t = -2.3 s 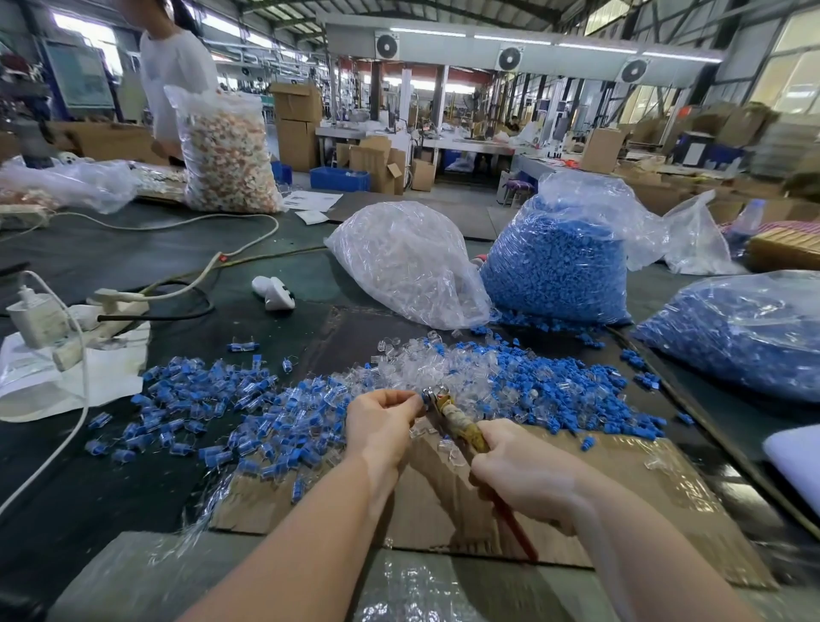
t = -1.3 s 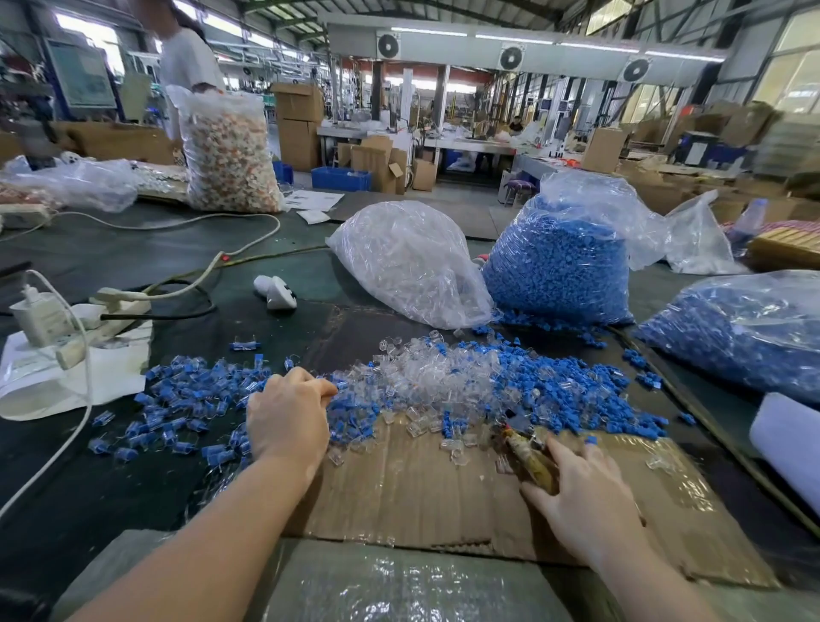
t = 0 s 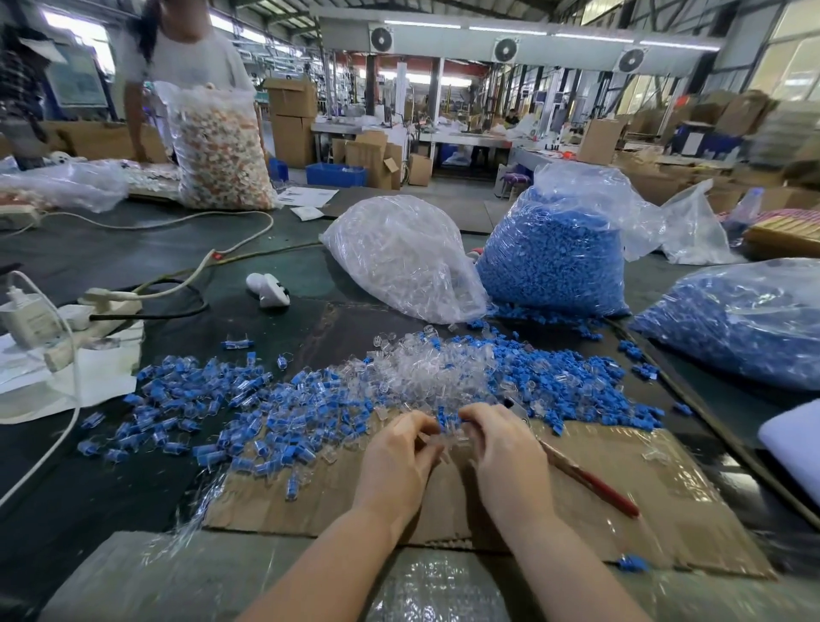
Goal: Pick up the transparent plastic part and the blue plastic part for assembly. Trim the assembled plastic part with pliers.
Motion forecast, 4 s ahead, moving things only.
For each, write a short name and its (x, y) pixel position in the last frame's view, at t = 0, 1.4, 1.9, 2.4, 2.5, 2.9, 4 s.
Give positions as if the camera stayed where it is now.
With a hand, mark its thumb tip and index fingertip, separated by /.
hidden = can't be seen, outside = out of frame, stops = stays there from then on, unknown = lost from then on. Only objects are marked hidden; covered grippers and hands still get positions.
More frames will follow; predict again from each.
pliers with red and yellow handles: (553, 464) (553, 464) (553, 464) (553, 464) (553, 464) (553, 464) (525, 434)
small transparent plastic part: (433, 440) (425, 438) (436, 441) (433, 436) (433, 436) (435, 439) (428, 417)
left hand: (443, 435)/(448, 425) (421, 430)/(431, 425) (435, 443)/(445, 438) (430, 437)/(443, 428) (431, 439)/(443, 430) (436, 442)/(439, 433) (428, 418)/(429, 413)
right hand: (465, 420)/(455, 408) (446, 446)/(451, 450) (444, 451)/(452, 461) (437, 456)/(435, 436) (436, 455)/(436, 437) (437, 456)/(439, 434) (512, 419)/(514, 439)

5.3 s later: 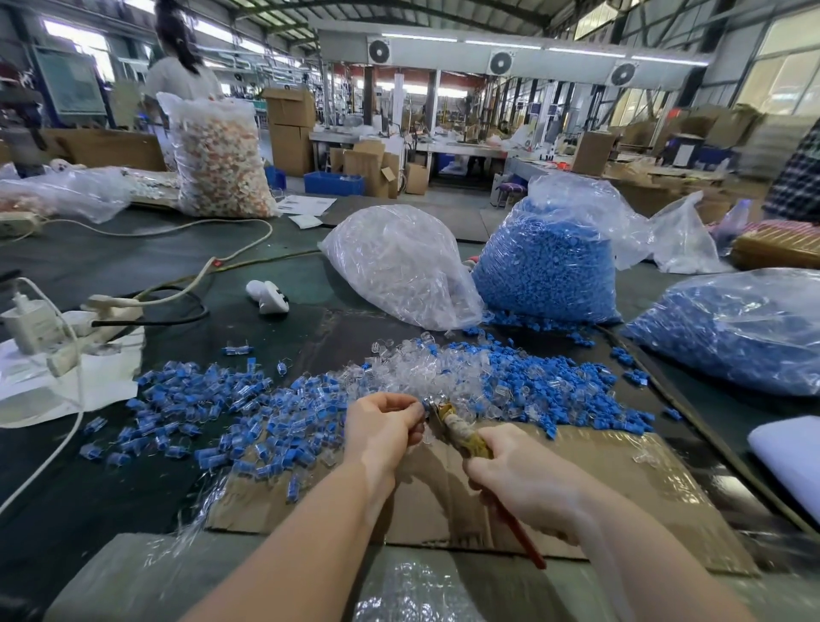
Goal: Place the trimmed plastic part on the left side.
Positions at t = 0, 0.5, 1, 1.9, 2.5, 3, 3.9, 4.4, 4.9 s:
pliers with red and yellow handles: (479, 454) (526, 456) (560, 467) stops
small transparent plastic part: hidden hidden hidden (424, 433) (430, 419) stops
small blue plastic part: hidden hidden hidden hidden hidden (453, 409) (439, 421) stops
left hand: (417, 410)/(419, 405) (358, 392)/(366, 385) (383, 409)/(394, 391) (421, 436)/(433, 412) (431, 421)/(439, 416) stops
right hand: (464, 457)/(470, 469) (495, 460)/(512, 417) (522, 458)/(543, 419) (560, 421)/(554, 425) (530, 399)/(516, 384) (456, 412)/(452, 407) (442, 422)/(446, 431) (433, 431)/(435, 420) (432, 433)/(429, 416)

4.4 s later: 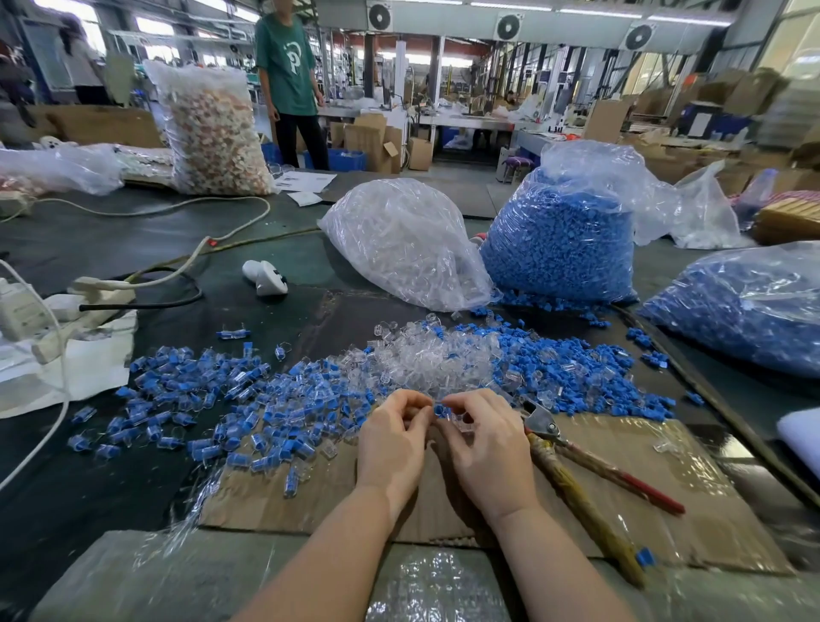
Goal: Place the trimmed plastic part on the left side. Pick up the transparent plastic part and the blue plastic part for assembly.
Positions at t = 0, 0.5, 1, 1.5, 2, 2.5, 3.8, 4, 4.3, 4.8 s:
pliers with red and yellow handles: (583, 476) (583, 476) (583, 470) (578, 464) (493, 444) (480, 442) (592, 456) (592, 456) (604, 467) (604, 467)
small transparent plastic part: (433, 409) (436, 410) (432, 411) (431, 410) (432, 388) (425, 387) hidden hidden hidden hidden
small blue plastic part: (441, 410) (443, 411) (441, 403) (439, 395) (438, 387) (429, 388) hidden hidden hidden hidden
left hand: (431, 407)/(437, 404) (436, 409)/(440, 406) (437, 410)/(439, 408) (434, 407)/(436, 404) (431, 386)/(436, 388) (420, 388)/(424, 387) (306, 373)/(315, 354) (356, 377)/(363, 363) (411, 400)/(417, 375) (419, 415)/(422, 410)
right hand: (440, 422)/(443, 410) (439, 424)/(436, 406) (510, 413)/(531, 385) (543, 435)/(561, 442) (464, 450)/(470, 445) (469, 447)/(468, 444) (549, 446)/(584, 419) (550, 444)/(584, 414) (504, 426)/(492, 412) (438, 406)/(437, 400)

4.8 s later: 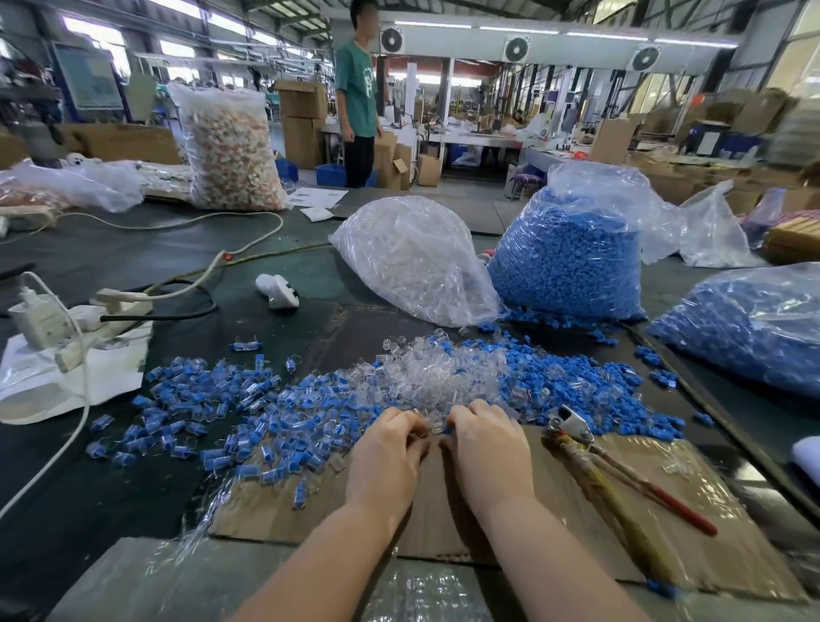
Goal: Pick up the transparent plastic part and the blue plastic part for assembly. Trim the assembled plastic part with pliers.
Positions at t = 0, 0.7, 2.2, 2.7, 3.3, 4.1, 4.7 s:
pliers with red and yellow handles: (612, 485) (612, 485) (612, 485) (612, 485) (612, 485) (548, 439) (473, 448)
small transparent plastic part: (429, 433) (424, 433) (441, 441) (438, 439) (437, 433) (430, 411) (414, 399)
small blue plastic part: hidden hidden (449, 441) (444, 441) (441, 437) (434, 414) (418, 401)
left hand: (427, 429)/(430, 423) (430, 431)/(430, 420) (440, 439)/(456, 434) (438, 436)/(451, 430) (437, 433)/(442, 430) (429, 414)/(431, 408) (413, 402)/(415, 397)
right hand: (446, 420)/(445, 415) (447, 422)/(446, 417) (445, 441)/(449, 453) (431, 452)/(437, 435) (451, 447)/(455, 422) (524, 427)/(537, 457) (465, 461)/(463, 455)

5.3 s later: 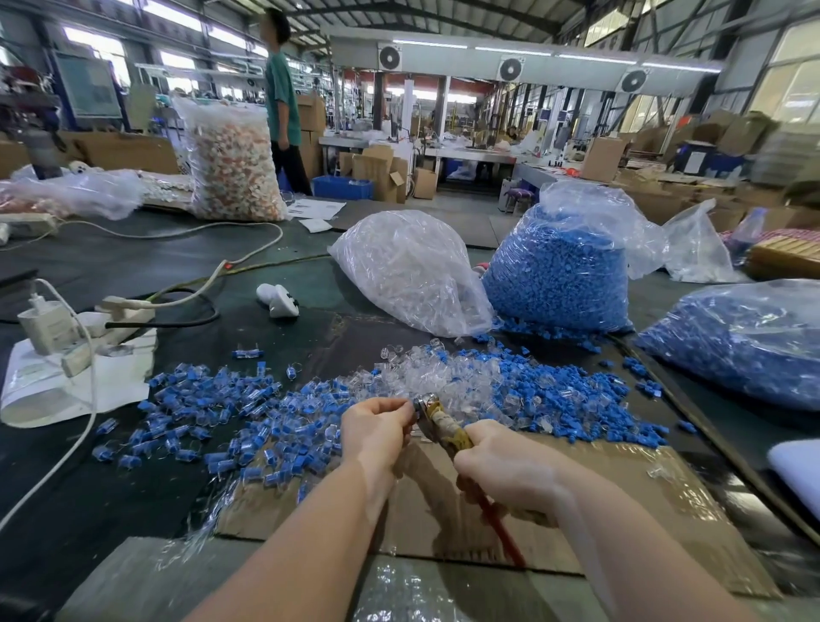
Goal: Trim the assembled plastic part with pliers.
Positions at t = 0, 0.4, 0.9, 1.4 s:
pliers with red and yellow handles: (466, 457) (471, 455) (544, 458) (562, 471)
left hand: (410, 407)/(415, 403) (406, 405)/(412, 403) (358, 396)/(368, 380) (365, 404)/(375, 387)
right hand: (460, 461)/(457, 466) (452, 474)/(451, 470) (517, 450)/(544, 425) (526, 456)/(571, 429)

